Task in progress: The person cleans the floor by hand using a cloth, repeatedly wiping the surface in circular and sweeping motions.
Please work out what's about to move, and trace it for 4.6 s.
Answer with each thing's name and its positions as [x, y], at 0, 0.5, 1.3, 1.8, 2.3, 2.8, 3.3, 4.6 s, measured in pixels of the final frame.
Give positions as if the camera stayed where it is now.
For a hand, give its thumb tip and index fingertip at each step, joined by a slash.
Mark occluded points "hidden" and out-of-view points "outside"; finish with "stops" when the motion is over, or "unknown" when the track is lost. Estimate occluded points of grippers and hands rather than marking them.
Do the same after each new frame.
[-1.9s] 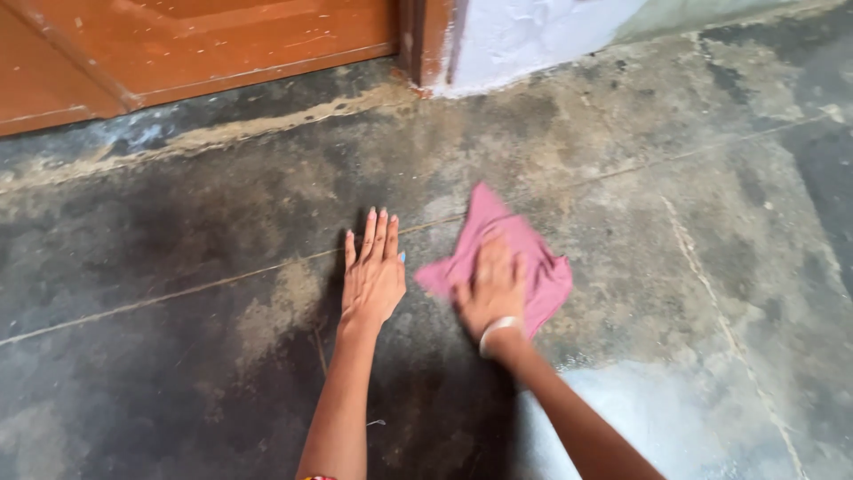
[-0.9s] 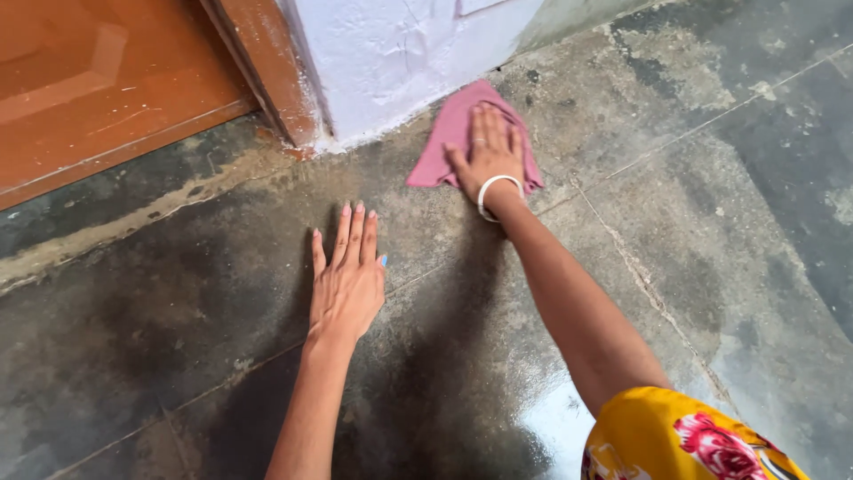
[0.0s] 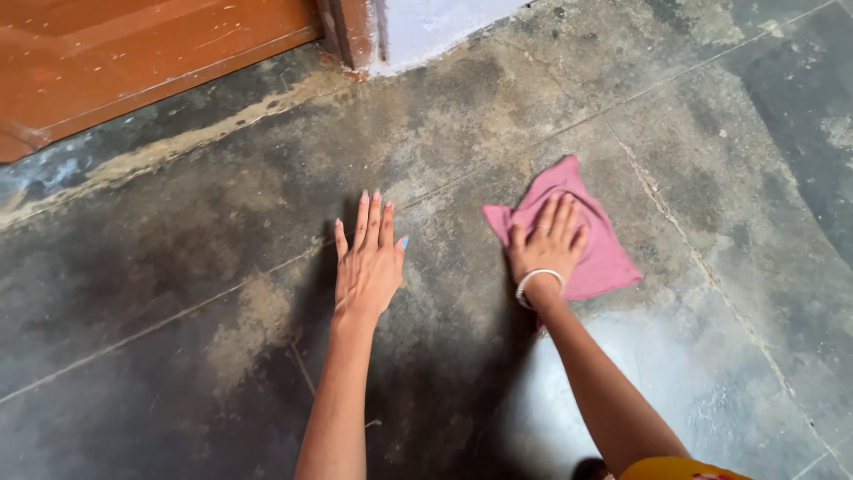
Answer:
pink cloth: [561, 237] [384, 291] [590, 199] [477, 316] [325, 333] [466, 204] [468, 314] [374, 404]
left hand: [402, 241]/[387, 203] [347, 266]/[322, 229] [402, 250]/[388, 213] [398, 287]/[379, 248] [318, 318]/[285, 284] [336, 321]/[331, 270] [355, 344]/[355, 292] [332, 374]/[283, 338]
right hand: [519, 222]/[559, 195] [327, 336]/[327, 286] [567, 197]/[603, 168] [430, 319]/[464, 280] [297, 382]/[289, 333] [441, 208]/[471, 167] [414, 335]/[431, 286] [419, 325]/[423, 307]

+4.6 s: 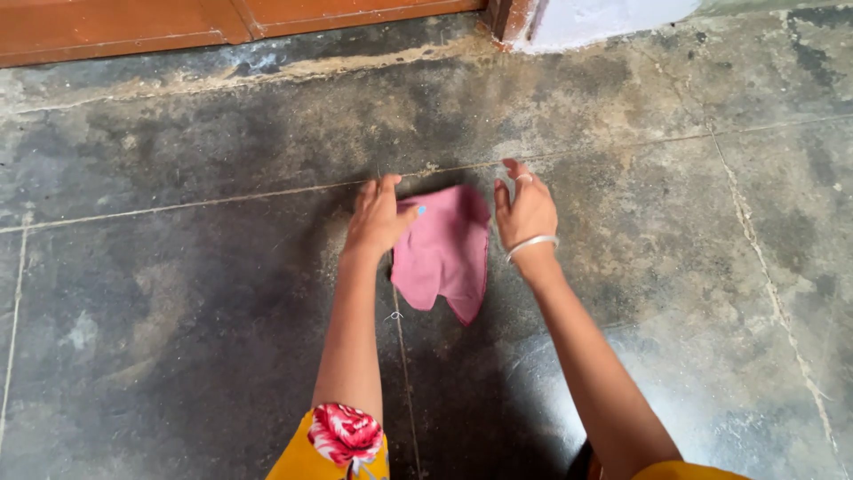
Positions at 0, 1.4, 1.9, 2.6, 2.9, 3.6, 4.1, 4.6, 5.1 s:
pink cloth: [443, 249] [466, 139] [493, 200] [494, 188] [417, 197] [540, 101] [556, 156] [521, 158] [503, 167]
left hand: [421, 209]/[396, 174] [354, 171]/[356, 137] [379, 199]/[361, 168] [378, 187]/[363, 157] [380, 157]/[364, 140] [465, 151]/[457, 122] [472, 159]/[472, 128] [428, 182]/[409, 151] [386, 228]/[366, 202]
right hand: [502, 181]/[507, 176] [440, 141]/[467, 108] [464, 198]/[492, 164] [466, 191]/[494, 157] [383, 220]/[388, 178] [515, 98]/[547, 73] [524, 159]/[556, 127] [484, 166]/[510, 130] [475, 172]/[498, 137]

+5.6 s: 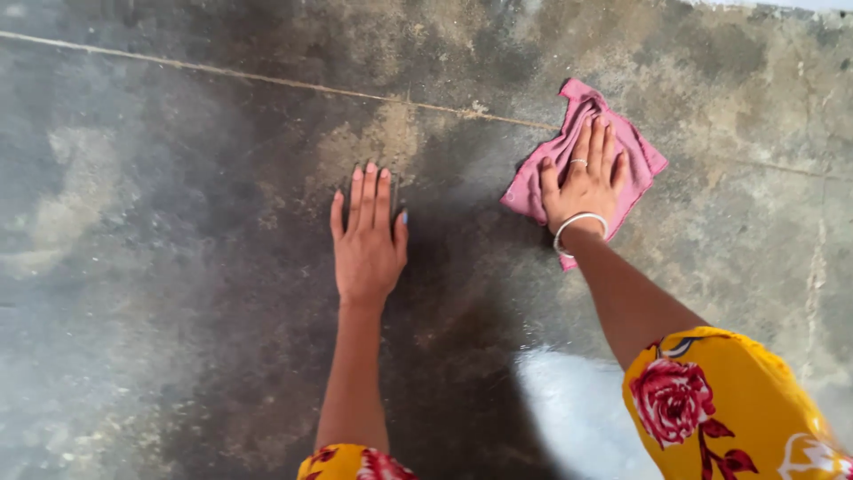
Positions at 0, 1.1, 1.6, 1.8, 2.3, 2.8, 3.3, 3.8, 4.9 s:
pink cloth: [585, 165] [460, 355] [573, 433] outside [496, 446] [680, 475] outside [749, 458] [765, 412]
left hand: [401, 214]/[382, 172] [400, 308]/[404, 268] [435, 465]/[443, 406] [411, 439]/[441, 398] [459, 423]/[459, 380] [485, 463]/[481, 392] [490, 457]/[490, 386] [495, 453]/[494, 384] [587, 460]/[600, 408]
right hand: [547, 161]/[594, 121] [404, 374]/[433, 317] [541, 434]/[583, 393] outside/[574, 456] [476, 453]/[508, 405] [646, 459]/[700, 439] outside/[556, 443] [713, 440]/[772, 416] [746, 392]/[813, 375]

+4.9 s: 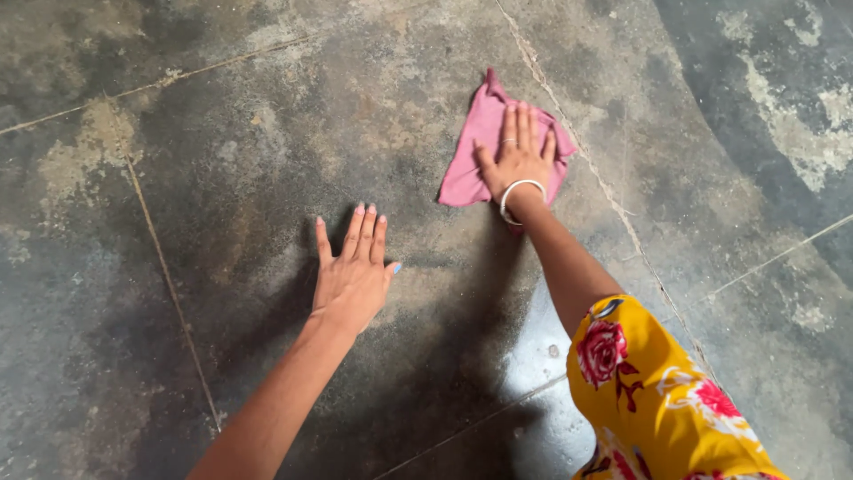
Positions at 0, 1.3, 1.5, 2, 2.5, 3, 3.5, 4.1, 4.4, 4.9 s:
pink cloth: [507, 151] [487, 324] [565, 300] [581, 196] [354, 253] [408, 300] [322, 368] [363, 263] [401, 304] [297, 387]
left hand: [396, 263]/[380, 216] [399, 318]/[391, 269] [404, 315]/[393, 264] [412, 302]/[398, 250] [308, 299]/[283, 256] [272, 339]/[252, 297] [257, 337]/[234, 293] [238, 353]/[217, 305] [217, 374]/[227, 313] [261, 378]/[263, 354]
right hand: [478, 142]/[513, 104] [462, 328]/[491, 278] [540, 291]/[584, 259] [530, 174]/[575, 141] [321, 289]/[297, 249] [382, 310]/[389, 256] [273, 408]/[279, 341] [338, 259]/[355, 221] [365, 322]/[378, 277] [297, 344]/[280, 350]

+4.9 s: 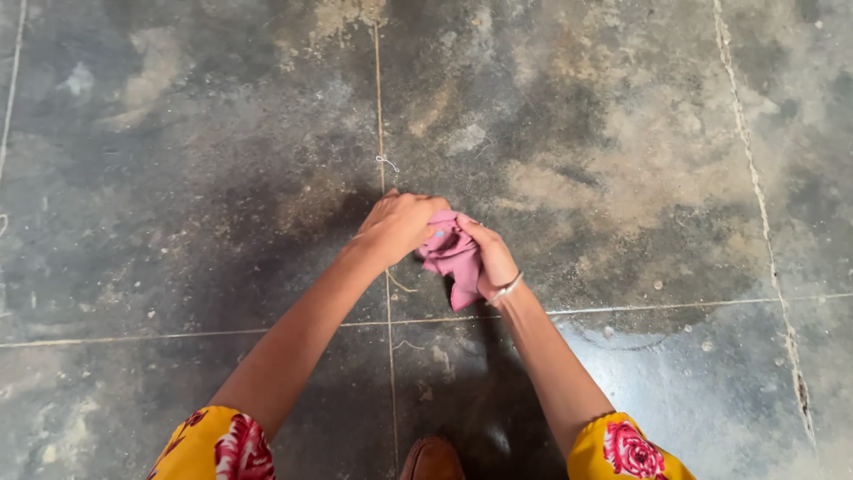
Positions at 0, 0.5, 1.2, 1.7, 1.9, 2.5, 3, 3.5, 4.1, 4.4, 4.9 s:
pink cloth: [453, 253] [422, 237] [405, 208] [411, 195] [411, 220] [398, 191] [402, 274] [513, 269] [491, 295] [497, 273] [662, 299]
left hand: [437, 229]/[444, 213] [430, 209]/[406, 220] [350, 174]/[348, 154] [333, 225]/[334, 192] [322, 243]/[321, 208] [321, 257]/[312, 217] [330, 265]/[321, 224] [329, 260]/[324, 220] [344, 247]/[334, 209] [397, 257]/[394, 219] [488, 281]/[481, 231]
right hand: [464, 221]/[445, 223] [456, 226]/[451, 212] [430, 186]/[423, 176] [374, 182]/[400, 142] [378, 203]/[417, 169] [370, 179]/[400, 143] [352, 300]/[352, 250] [489, 249]/[531, 219] [437, 274]/[474, 236] [452, 265]/[482, 219] [639, 269]/[696, 248]

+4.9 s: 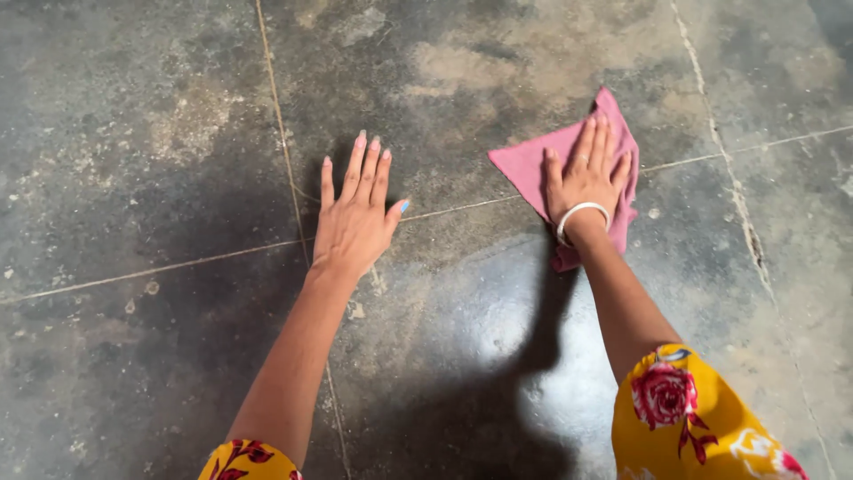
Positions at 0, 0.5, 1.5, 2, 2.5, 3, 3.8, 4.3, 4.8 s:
pink cloth: [577, 177] [511, 270] [632, 241] [533, 211] [643, 204] [676, 241] [372, 192] [416, 237] [557, 202]
left hand: [406, 202]/[385, 151] [434, 275]/[459, 182] [415, 237]/[434, 141] [397, 248]/[415, 152] [383, 246]/[393, 148] [376, 247]/[377, 147] [315, 214]/[299, 169] [344, 256]/[325, 197] [332, 288]/[308, 202]
right hand: [549, 154]/[596, 119] [455, 276]/[476, 223] [601, 200]/[658, 185] [467, 205]/[502, 156] [607, 199]/[641, 157] [659, 202]/[715, 200] [308, 217]/[298, 169] [382, 250]/[387, 195] [525, 192]/[568, 154]

